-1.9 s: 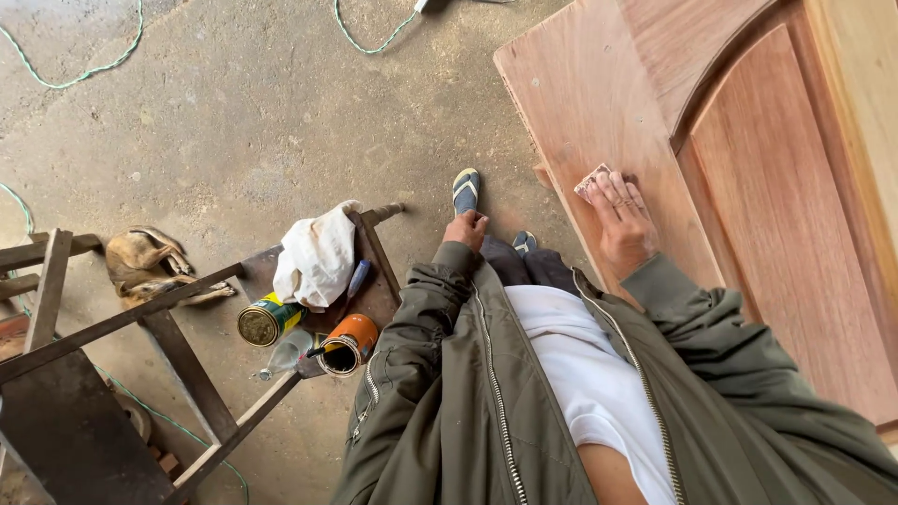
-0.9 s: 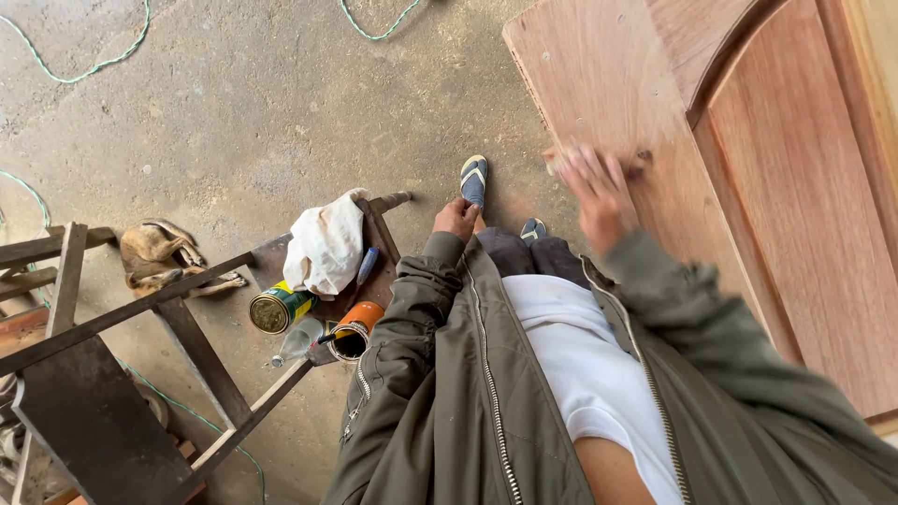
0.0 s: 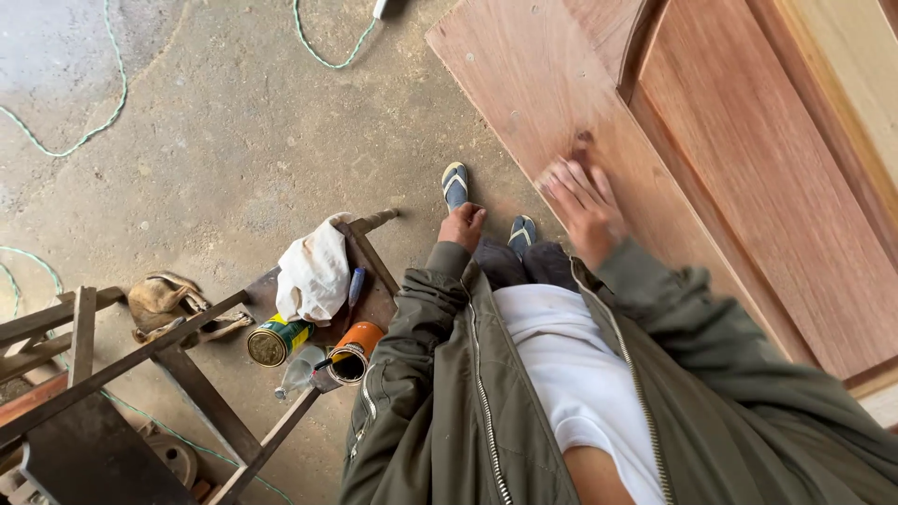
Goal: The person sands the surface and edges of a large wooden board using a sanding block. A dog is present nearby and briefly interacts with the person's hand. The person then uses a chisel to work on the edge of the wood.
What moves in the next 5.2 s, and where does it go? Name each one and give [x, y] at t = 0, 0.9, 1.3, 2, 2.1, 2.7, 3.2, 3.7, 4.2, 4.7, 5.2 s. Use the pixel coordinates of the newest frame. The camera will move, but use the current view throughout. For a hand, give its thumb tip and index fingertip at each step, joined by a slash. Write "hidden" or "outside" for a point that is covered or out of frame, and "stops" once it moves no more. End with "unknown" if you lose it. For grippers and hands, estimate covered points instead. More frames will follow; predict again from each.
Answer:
small folded piece of sandpaper: [554, 177] [565, 151] [538, 91] [553, 93] [608, 160] [603, 130] [595, 95] [597, 121] [544, 99] [524, 147] [450, 37]
left hand: [483, 213]/[482, 212] [463, 67]/[441, 64] [466, 66]/[440, 67] [463, 69]/[438, 68] [462, 68]/[438, 69] [460, 74]/[438, 74] [461, 73]/[438, 70] [471, 69]/[442, 68] [537, 178]/[490, 147] [555, 229]/[528, 187] [462, 209]/[452, 196]
right hand: [550, 192]/[545, 176] [593, 181]/[563, 154] [563, 124]/[537, 100] [566, 116]/[549, 90] [616, 185]/[604, 164] [610, 148]/[600, 126] [598, 117]/[590, 96] [631, 153]/[595, 120] [559, 121]/[542, 99] [522, 170]/[516, 150] [455, 60]/[444, 35]

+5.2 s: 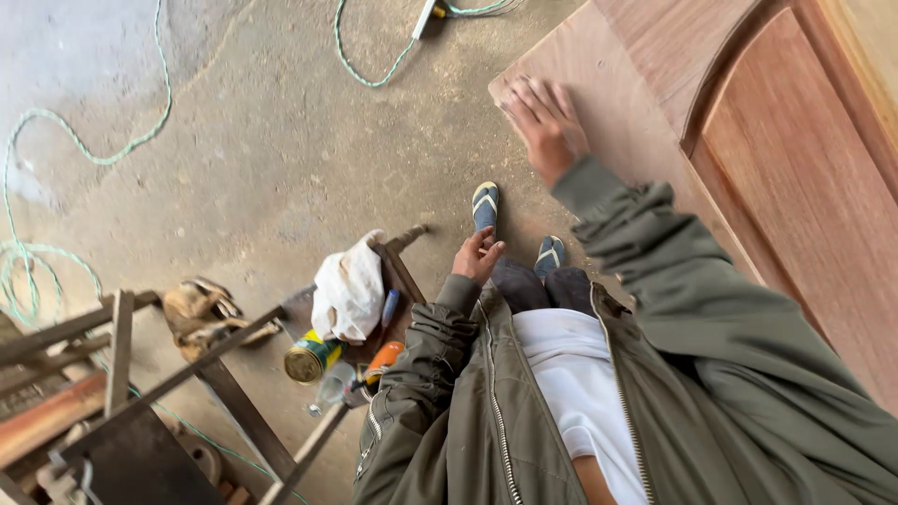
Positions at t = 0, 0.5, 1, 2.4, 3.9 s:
small folded piece of sandpaper: [512, 94] [579, 114] [667, 112] outside outside
left hand: [503, 244]/[493, 229] [474, 134]/[469, 106] [640, 87]/[659, 33] outside outside
right hand: [515, 115]/[507, 93] [574, 127]/[568, 106] [648, 143]/[662, 113] outside outside

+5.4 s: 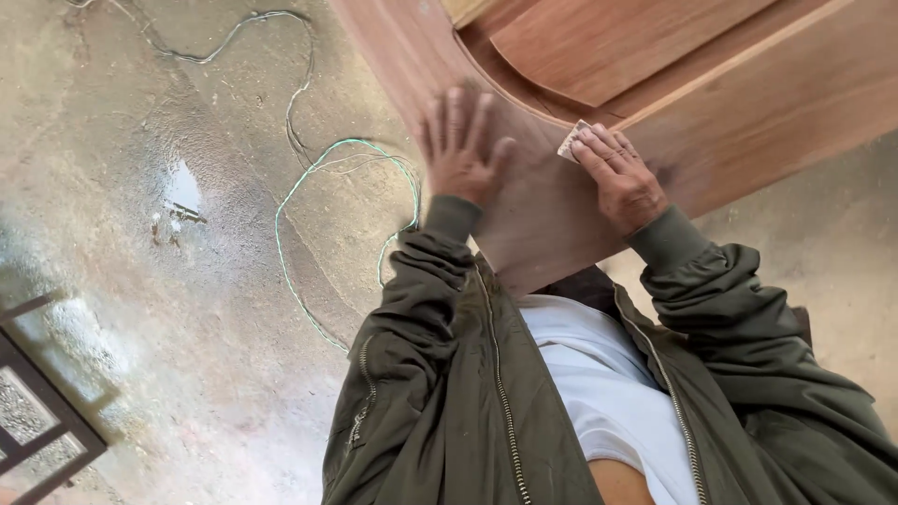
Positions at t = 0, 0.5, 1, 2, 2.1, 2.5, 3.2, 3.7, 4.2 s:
small folded piece of sandpaper: [575, 143] [575, 135] [557, 122] [457, 45] [470, 61] [476, 58] [461, 36] [469, 32] [476, 49]
left hand: [508, 141]/[485, 92] [428, 56]/[362, 66] [404, 43]/[355, 56] stops
right hand: [605, 163]/[577, 145] [595, 142]/[575, 126] [571, 126]/[555, 112] [483, 52]/[460, 29] [496, 69]/[474, 40] [509, 65]/[475, 51] [468, 42]/[478, 45] [476, 43]/[474, 36] [489, 49]/[472, 44]

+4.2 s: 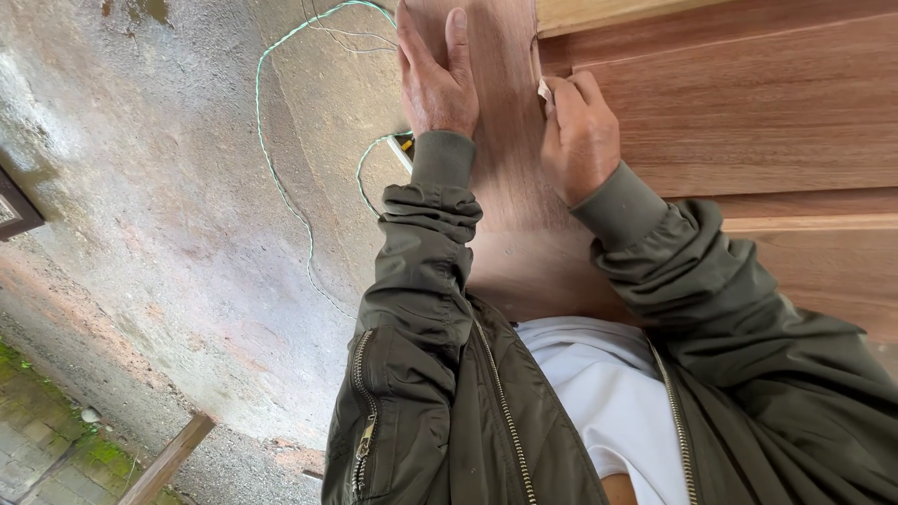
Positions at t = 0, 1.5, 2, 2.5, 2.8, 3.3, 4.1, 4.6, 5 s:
small folded piece of sandpaper: [544, 91] [616, 209] [539, 71] [606, 212] [609, 205] [635, 209] [608, 188] [630, 205] [627, 208]
left hand: [459, 23]/[396, 3] [456, 26]/[403, 9] [456, 30]/[406, 16] [435, 77]/[455, 73] [455, 105]/[415, 85] stops
right hand: [559, 100]/[543, 81] [635, 217]/[617, 199] [557, 95]/[543, 84] [613, 220]/[621, 219] [621, 209]/[618, 211] [643, 213]/[638, 216] [609, 197]/[605, 197] [630, 206]/[643, 213] [629, 208]/[644, 217]

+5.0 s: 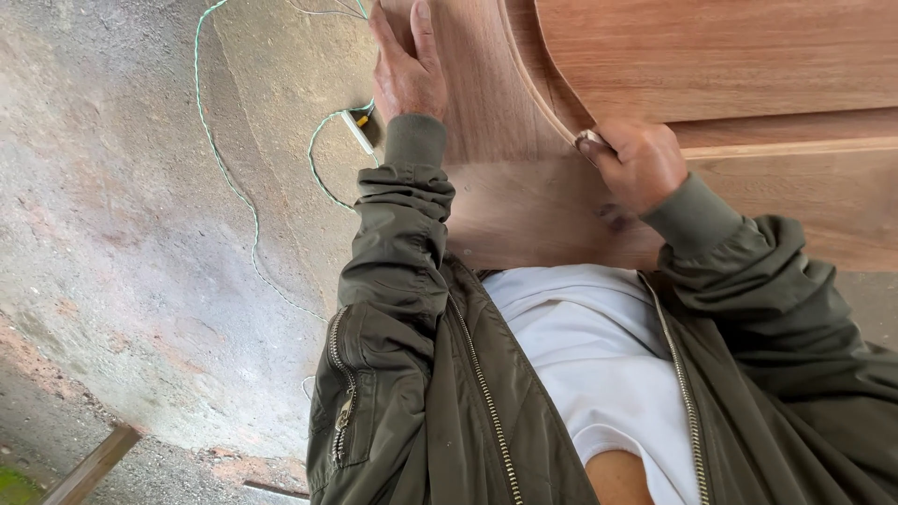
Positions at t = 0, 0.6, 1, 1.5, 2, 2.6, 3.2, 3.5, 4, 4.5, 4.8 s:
small folded piece of sandpaper: [588, 142] [535, 69] [543, 73] outside [506, 21] [561, 113] [536, 72] [513, 12] outside [588, 135] [594, 138]
right hand: [590, 141]/[603, 151] [531, 62]/[563, 90] [537, 67]/[562, 95] [521, 16]/[544, 46] outside/[528, 19] [560, 113]/[586, 129] [536, 67]/[569, 91] [516, 7]/[550, 31] outside/[528, 5] [578, 132]/[601, 150] [586, 131]/[611, 147]

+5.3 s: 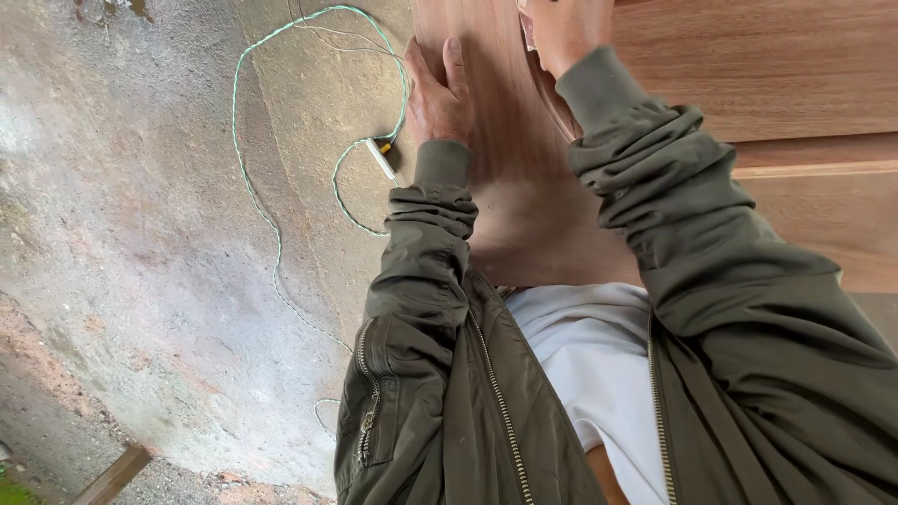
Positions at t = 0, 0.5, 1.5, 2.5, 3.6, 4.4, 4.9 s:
small folded piece of sandpaper: [528, 27] [612, 160] [577, 57] [547, 89] [616, 133] [593, 150] [576, 120]
left hand: [448, 43]/[411, 38] [442, 41]/[407, 34] [446, 45]/[408, 37] [443, 43]/[407, 36] [440, 45]/[407, 36] [436, 46]/[406, 37] [430, 50]/[404, 41]
right hand: outside/[545, 14] [602, 160]/[626, 179] [573, 58]/[563, 49] [554, 100]/[584, 119] [626, 140]/[615, 113] [598, 154]/[592, 146] [569, 119]/[597, 133]

